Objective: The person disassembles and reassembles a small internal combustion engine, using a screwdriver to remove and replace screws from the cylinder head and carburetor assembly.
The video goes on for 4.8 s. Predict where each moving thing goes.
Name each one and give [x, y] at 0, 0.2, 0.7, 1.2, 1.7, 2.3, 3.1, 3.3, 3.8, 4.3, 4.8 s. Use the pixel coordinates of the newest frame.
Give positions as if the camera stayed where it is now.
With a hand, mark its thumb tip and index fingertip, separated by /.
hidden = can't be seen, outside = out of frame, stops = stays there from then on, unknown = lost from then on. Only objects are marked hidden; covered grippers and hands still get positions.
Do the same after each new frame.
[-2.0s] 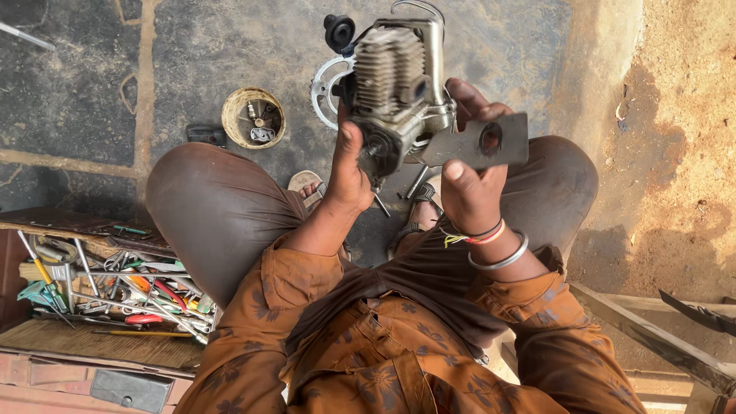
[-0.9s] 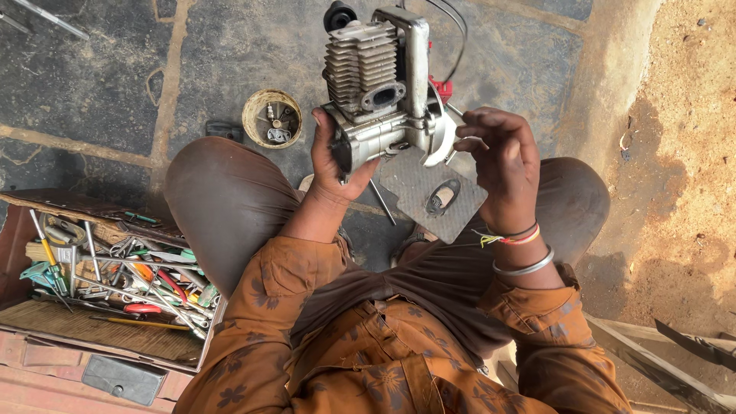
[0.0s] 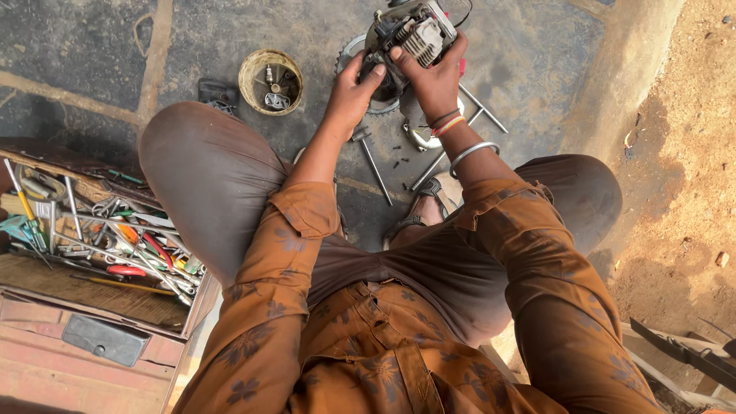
small finned metal engine: [411, 44] [396, 49] [362, 58] [348, 52] [334, 74] [188, 130] [188, 130] [188, 130] [188, 130] [188, 130] [369, 56]
grey gasket plate with oval hole: [412, 106] [400, 122] [385, 105] [367, 89] [370, 115] [318, 130] [223, 157] [223, 157] [223, 157] [223, 157] [393, 111]
red-handled screwdriver: [121, 270] [121, 270] [121, 270] [121, 270] [121, 270] [121, 270] [121, 270] [77, 251] [41, 272] [201, 69] [428, 38]
left hand: [386, 71]/[376, 44] [395, 93]/[352, 39] [378, 77]/[347, 54] [358, 66]/[357, 66] [370, 91]/[354, 94] [366, 93]/[334, 78] [92, 227]/[78, 233] [100, 253]/[94, 256] [47, 267]/[47, 278] [169, 68]/[170, 58] [374, 65]/[326, 66]
right hand: [392, 57]/[437, 27] [383, 56]/[444, 25] [412, 48]/[403, 43] [394, 77]/[411, 30] [387, 101]/[379, 46] [383, 73]/[383, 50] [386, 66]/[403, 34] [357, 69]/[373, 33] [279, 64]/[300, 24] [192, 95]/outside [438, 76]/[447, 61]

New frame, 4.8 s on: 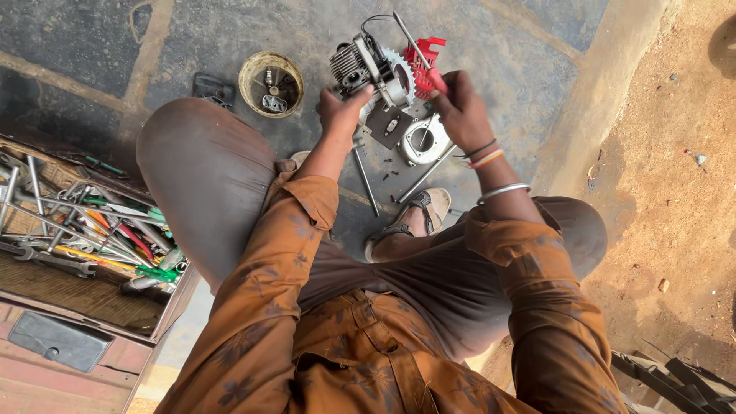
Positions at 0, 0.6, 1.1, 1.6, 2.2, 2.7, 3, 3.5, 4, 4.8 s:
small finned metal engine: [368, 72] [395, 51] [401, 65] [409, 58] [395, 53] [397, 53] [396, 53] [393, 55] [394, 53] [396, 63]
grey gasket plate with oval hole: [389, 124] [399, 107] [397, 127] [411, 109] [394, 86] [396, 95] [399, 95] [402, 97] [395, 95] [381, 91]
red-handled screwdriver: [423, 60] [426, 68] [433, 97] [436, 89] [428, 74] [421, 77] [418, 78] [410, 86] [415, 83] [414, 81]
left hand: [372, 81]/[326, 78] [388, 66]/[361, 32] [392, 97]/[382, 51] [395, 81]/[382, 42] [383, 59]/[365, 32] [384, 46]/[367, 38] [383, 43]/[368, 39] [380, 45]/[365, 41] [381, 41]/[367, 39] [384, 41]/[375, 42]
right hand: [431, 95]/[440, 82] [418, 98]/[412, 93] [438, 114]/[440, 115] [439, 112]/[439, 104] [429, 92]/[425, 81] [422, 94]/[418, 81] [419, 96]/[419, 84] [410, 109]/[410, 94] [420, 100]/[422, 90] [415, 100]/[415, 101]

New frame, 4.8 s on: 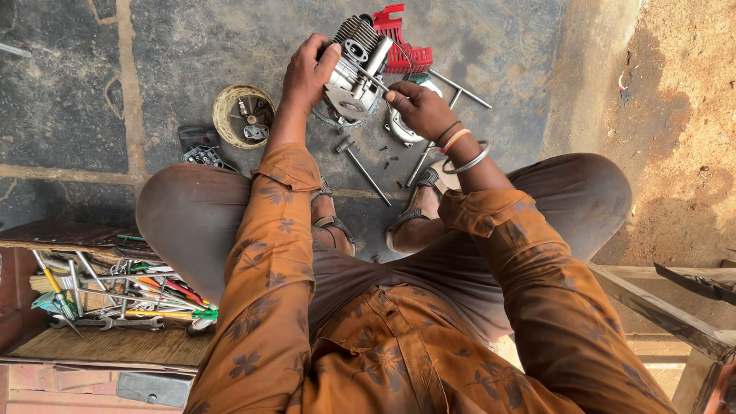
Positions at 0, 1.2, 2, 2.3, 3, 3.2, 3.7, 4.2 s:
grey gasket plate with oval hole: [347, 103] [360, 115] [358, 127] [359, 131] [363, 130] [362, 129] [359, 126] hidden
red-handled screwdriver: [377, 84] [376, 98] [378, 101] [384, 101] [362, 78] [361, 72] [359, 69] [366, 96]
left hand: [337, 48]/[330, 48] [342, 55]/[328, 45] [356, 94]/[340, 50] [360, 89]/[340, 37] [363, 91]/[328, 30] [362, 87]/[331, 40] [364, 85]/[333, 32] [357, 104]/[329, 49]
right hand: [387, 98]/[389, 96] [386, 109]/[389, 116] [389, 117]/[382, 123] [393, 113]/[390, 115] [369, 92]/[365, 107] [369, 88]/[364, 110] [369, 86]/[366, 107] [365, 106]/[372, 119]

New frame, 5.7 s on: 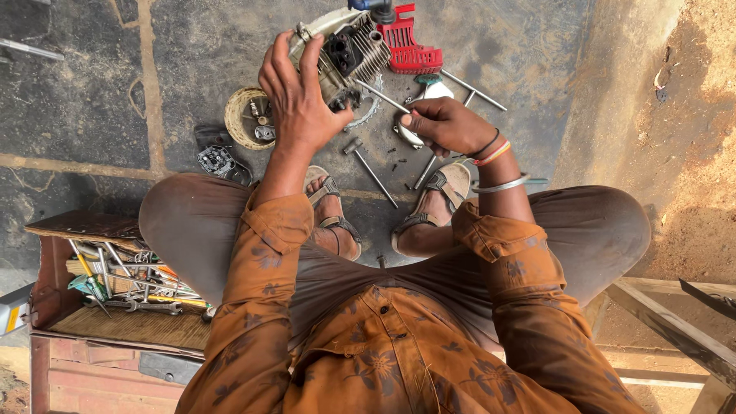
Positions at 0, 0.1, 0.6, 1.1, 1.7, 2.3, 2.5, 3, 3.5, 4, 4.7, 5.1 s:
small finned metal engine: [343, 58] [341, 57] [342, 71] [343, 71] [338, 71] [341, 51] [355, 47] [349, 63] [353, 119] [359, 143] [361, 168] [388, 180]
red-handled screwdriver: [391, 101] [386, 99] [388, 104] [387, 105] [368, 103] [372, 84] [385, 93] [389, 142] [390, 202] [390, 202] hidden hidden
left hand: [347, 102]/[315, 40] [347, 100]/[317, 37] [348, 110]/[323, 42] [360, 98]/[327, 41] [354, 96]/[331, 46] [363, 95]/[344, 52] [359, 101]/[342, 60] [356, 98]/[333, 61] [348, 161]/[305, 132] [355, 193]/[314, 177] [357, 220]/[294, 195] [373, 225]/[326, 180]
right hand: [402, 118]/[416, 136] [396, 115]/[407, 133] [403, 111]/[404, 114] [402, 114]/[398, 115] [382, 117]/[373, 110] [366, 110]/[358, 112] [380, 108]/[375, 115] [381, 142]/[396, 137] [410, 157]/[408, 77] [420, 162]/[397, 97] [443, 198]/[432, 129] [462, 206]/[454, 142]

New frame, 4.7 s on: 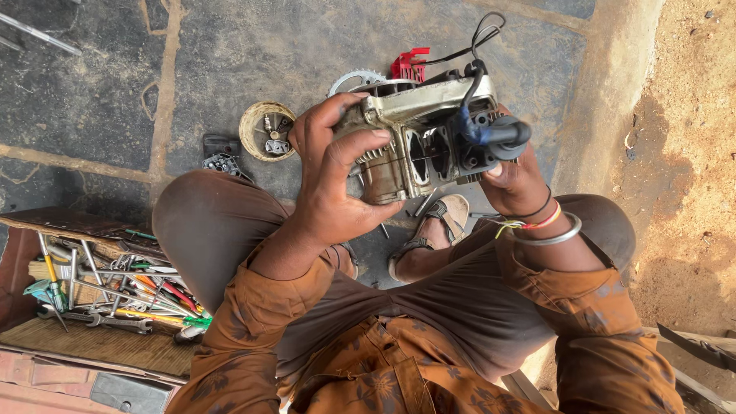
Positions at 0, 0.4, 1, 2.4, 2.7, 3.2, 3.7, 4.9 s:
small finned metal engine: [423, 136] [451, 144] [579, 209] [565, 209] [566, 206] [572, 215] [528, 200] [520, 238]
left hand: [414, 184]/[384, 133] [429, 189]/[412, 123] [556, 234]/[630, 220] [647, 215]/[612, 167] [642, 215]/[609, 166] [597, 230]/[612, 163] [498, 198]/[506, 136] [473, 241]/[470, 194]
right hand: [491, 171]/[477, 118] [519, 167]/[502, 124] [639, 222]/[624, 186] [604, 202]/[586, 186] [597, 203]/[583, 185] [617, 254]/[601, 209] [595, 250]/[584, 181] [558, 291]/[616, 215]

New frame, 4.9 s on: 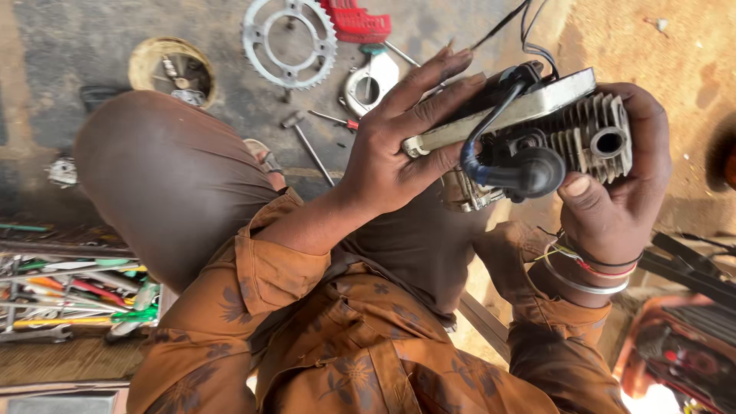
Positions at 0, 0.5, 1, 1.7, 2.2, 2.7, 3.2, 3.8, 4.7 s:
small finned metal engine: [523, 138] [584, 170] [588, 163] [586, 160] [591, 160] [593, 161] [595, 160] [594, 159] [574, 159]
left hand: [468, 150]/[471, 89] [546, 187]/[590, 126] [544, 171]/[582, 107] [539, 171]/[581, 107] [548, 171]/[584, 107] [549, 172]/[586, 105] [553, 174]/[586, 105] [552, 173]/[588, 104] [572, 181]/[574, 100]
right hand: [571, 185]/[612, 105] [623, 184]/[654, 141] [634, 188]/[666, 150] [642, 191]/[670, 151] [650, 195]/[667, 145] [652, 193]/[669, 146] [654, 194]/[671, 146] [650, 193]/[671, 146] [618, 187]/[633, 148]

